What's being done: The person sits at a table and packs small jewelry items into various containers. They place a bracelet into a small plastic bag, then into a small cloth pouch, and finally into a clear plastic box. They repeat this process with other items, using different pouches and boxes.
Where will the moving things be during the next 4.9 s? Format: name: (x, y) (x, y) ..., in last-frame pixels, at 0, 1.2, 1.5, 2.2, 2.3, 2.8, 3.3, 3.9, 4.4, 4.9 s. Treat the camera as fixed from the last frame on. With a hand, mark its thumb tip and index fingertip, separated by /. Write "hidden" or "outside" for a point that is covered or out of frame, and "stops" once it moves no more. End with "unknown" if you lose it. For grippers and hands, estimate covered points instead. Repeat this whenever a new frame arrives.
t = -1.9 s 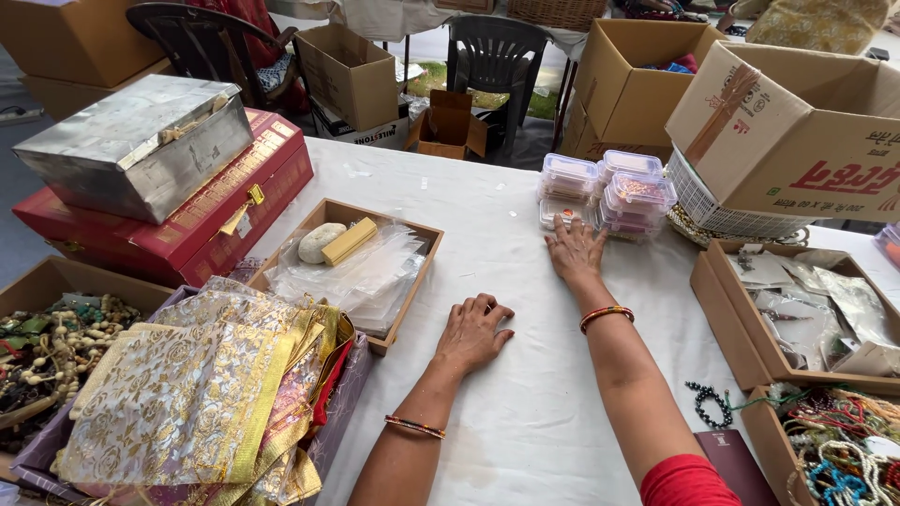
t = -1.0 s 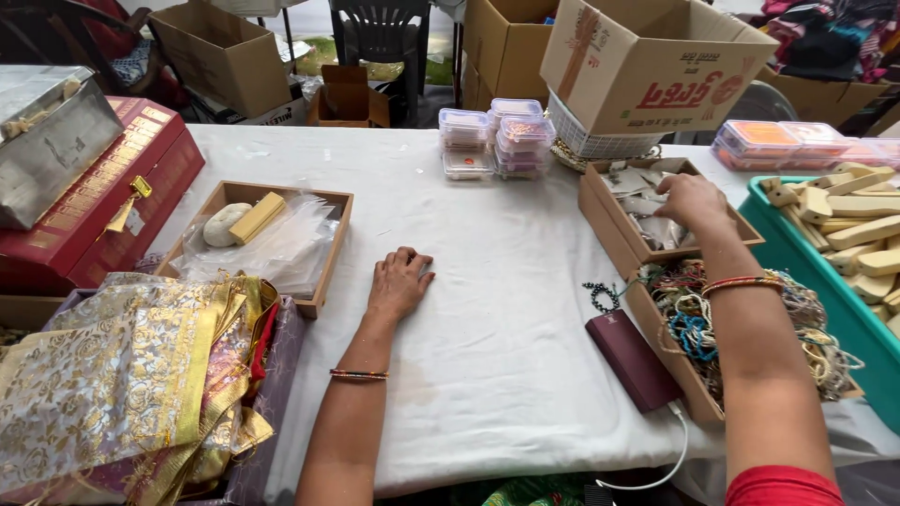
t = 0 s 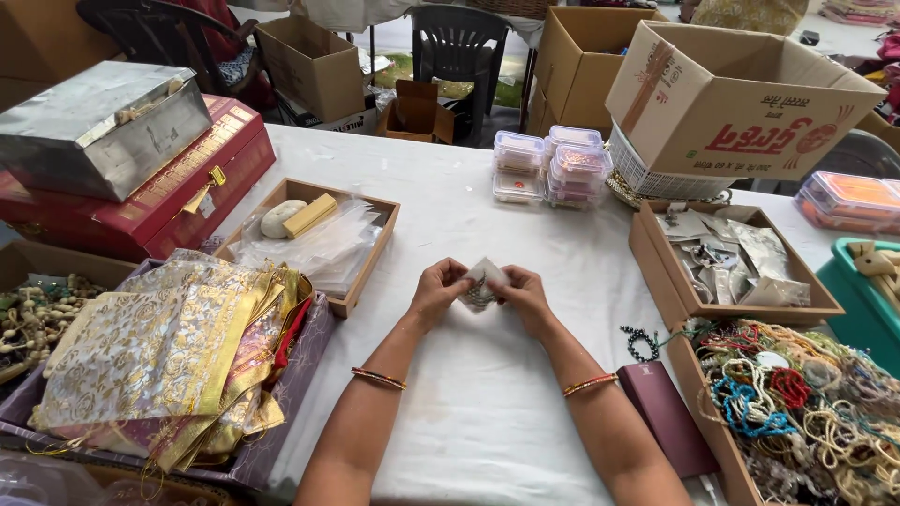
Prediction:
small clear plastic packet of earrings: (482, 284) (483, 277) (482, 294) (487, 278) (488, 280) (485, 279) (487, 302) stops
sheer white pouch with gold floral pattern: (141, 351) (141, 351) (141, 351) (141, 351) (141, 351) (141, 351) (141, 351) (141, 351) (128, 360) (162, 327)
left hand: (472, 279)/(471, 272) (479, 282)/(474, 272) (459, 288)/(468, 281) (469, 291)/(471, 287) (471, 289)/(480, 276) (477, 280)/(472, 281) (477, 275)/(478, 282) (476, 277)/(464, 283) (281, 306)/(238, 268) (233, 314)/(248, 303)
right hand: (489, 281)/(489, 279) (494, 279)/(494, 276) (487, 307)/(482, 279) (502, 285)/(503, 286) (499, 284)/(501, 287) (497, 283)/(498, 282) (505, 273)/(499, 280) (493, 284)/(492, 283) stops

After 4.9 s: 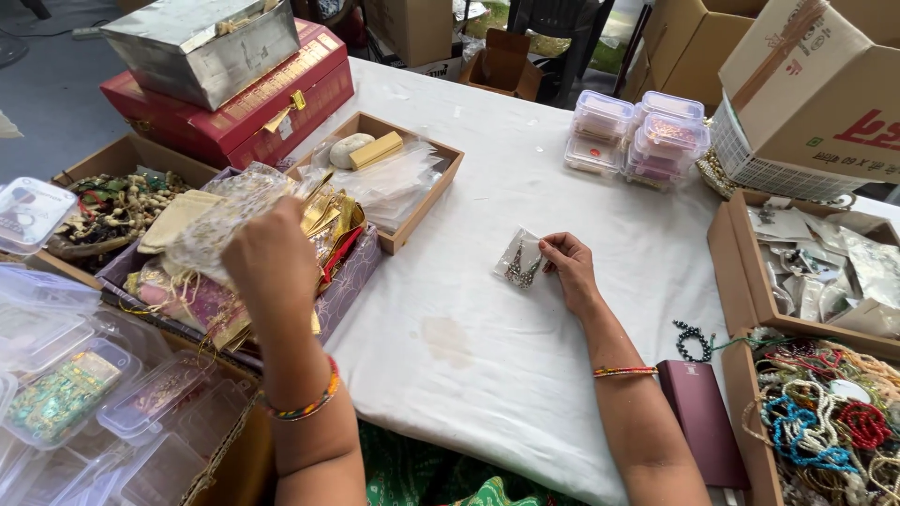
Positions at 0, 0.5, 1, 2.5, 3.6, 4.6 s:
small clear plastic packet of earrings: (520, 260) (589, 220) (538, 249) (535, 242) hidden hidden
sheer white pouch with gold floral pattern: (225, 225) (510, 218) (506, 199) (495, 223) (511, 206) (528, 212)
left hand: (282, 219)/(296, 213) (517, 242)/(516, 246) (510, 238)/(508, 229) (516, 266)/(537, 220) (516, 268)/(542, 234) (512, 262)/(546, 222)
right hand: (540, 242)/(540, 243) (606, 229)/(619, 228) (566, 242)/(564, 240) (532, 258)/(535, 242) (525, 262)/(524, 249) (507, 239)/(511, 209)

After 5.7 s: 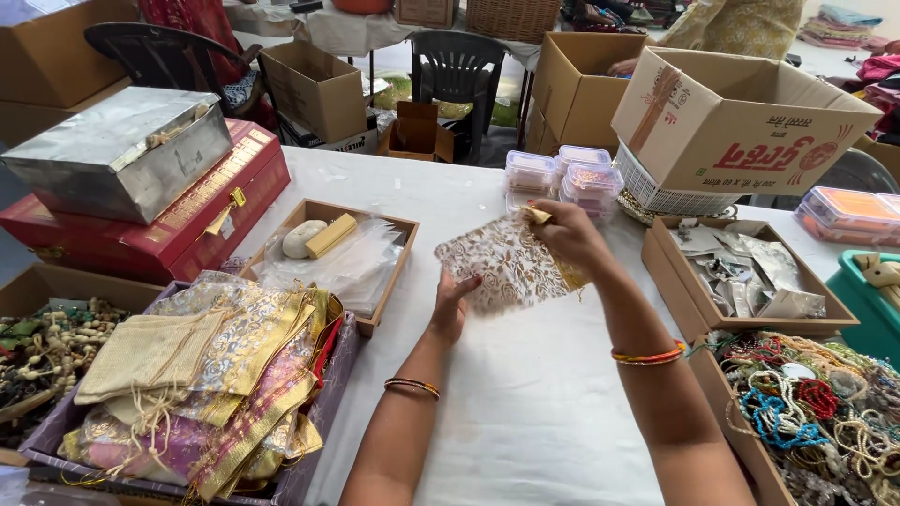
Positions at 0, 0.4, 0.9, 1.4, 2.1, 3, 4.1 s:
sheer white pouch with gold floral pattern: (509, 263) (518, 278) (521, 296) (506, 264) (502, 274) (508, 290) (497, 281)
left hand: (479, 279)/(456, 247) (482, 282)/(484, 271) (478, 297)/(489, 287) (469, 284)/(484, 278) (495, 285)/(494, 277) (497, 289)/(498, 279) (489, 285)/(487, 279)
right hand: (531, 224)/(523, 224) (546, 282)/(543, 275) (562, 271)/(555, 268) (557, 251)/(519, 263) (516, 280)/(552, 252) (510, 287)/(505, 280) (514, 300)/(498, 280)

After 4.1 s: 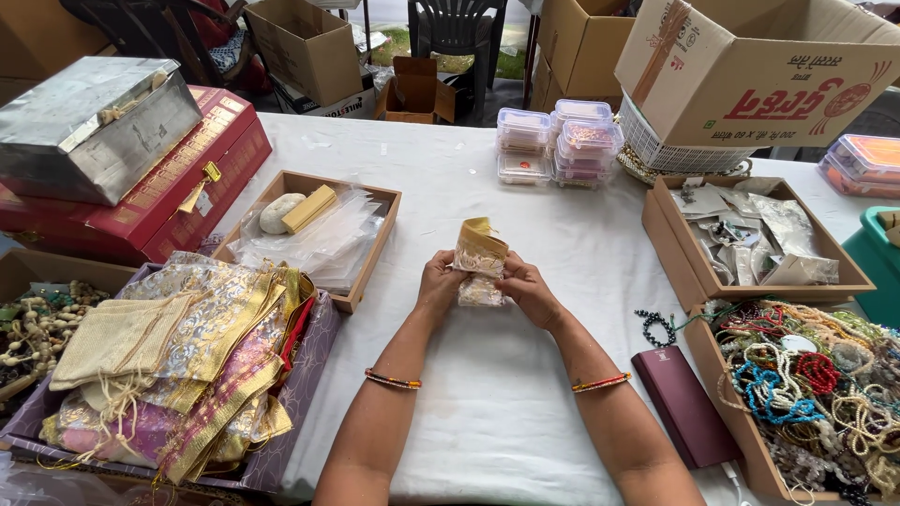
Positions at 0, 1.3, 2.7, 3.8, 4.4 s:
left hand: (474, 267)/(472, 260) (466, 253)/(462, 232) (488, 271)/(474, 258) (459, 247)/(457, 241) (470, 265)/(460, 258)
right hand: (497, 284)/(481, 263) (499, 264)/(502, 262) (507, 258)/(509, 260) (491, 275)/(487, 255) (506, 257)/(511, 237)

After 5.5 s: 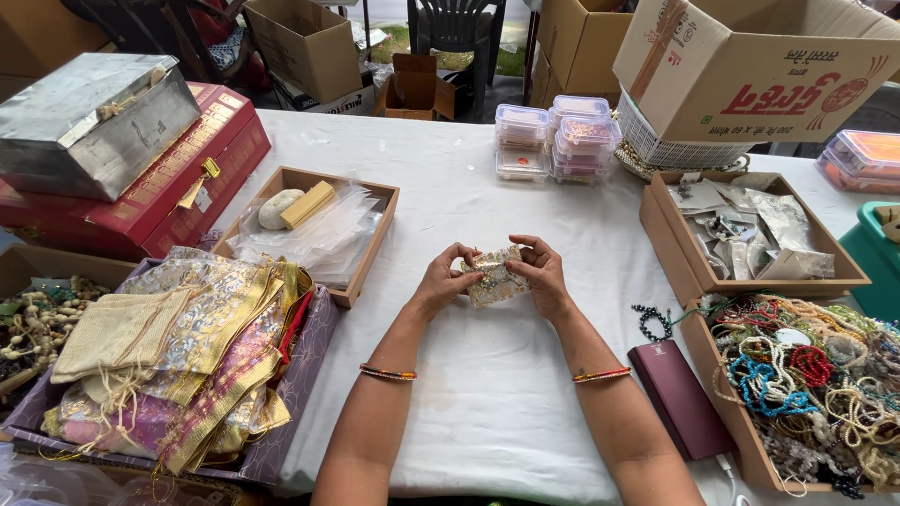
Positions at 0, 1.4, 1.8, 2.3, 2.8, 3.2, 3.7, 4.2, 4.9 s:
sheer white pouch with gold floral pattern: (496, 275) (498, 281) (497, 281) (502, 273) (494, 268) (490, 265) (487, 252) (483, 264) (479, 265)
left hand: (483, 274)/(474, 262) (486, 271)/(485, 264) (484, 267)/(488, 262) (472, 255)/(470, 261) (475, 258)/(457, 240) (466, 263)/(468, 261) (461, 255)/(458, 247) (474, 260)/(451, 227) (463, 262)/(474, 251)
right hand: (506, 263)/(510, 237) (510, 264)/(509, 240) (508, 264)/(509, 241) (515, 260)/(518, 237) (510, 257)/(515, 234) (506, 256)/(515, 234) (487, 269)/(482, 262) (495, 265)/(489, 255) (500, 258)/(497, 250)

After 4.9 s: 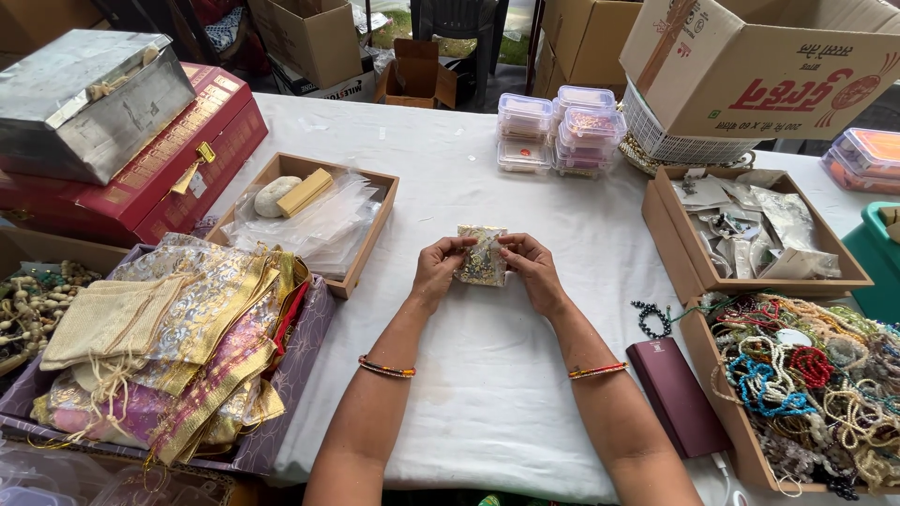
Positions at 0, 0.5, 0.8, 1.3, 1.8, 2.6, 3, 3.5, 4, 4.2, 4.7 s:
left hand: (466, 253)/(476, 242) (472, 265)/(479, 237) (474, 263)/(481, 234) (471, 262)/(476, 249) (473, 260)/(476, 246) (479, 260)/(479, 257) stops
right hand: (503, 250)/(500, 241) (491, 266)/(490, 234) (493, 261)/(494, 233) (496, 259)/(493, 248) (495, 259)/(490, 246) (488, 265)/(490, 256) (490, 259)/(494, 256) (499, 248)/(498, 250) (504, 242)/(499, 234) (505, 246)/(510, 225) (507, 247)/(504, 231)

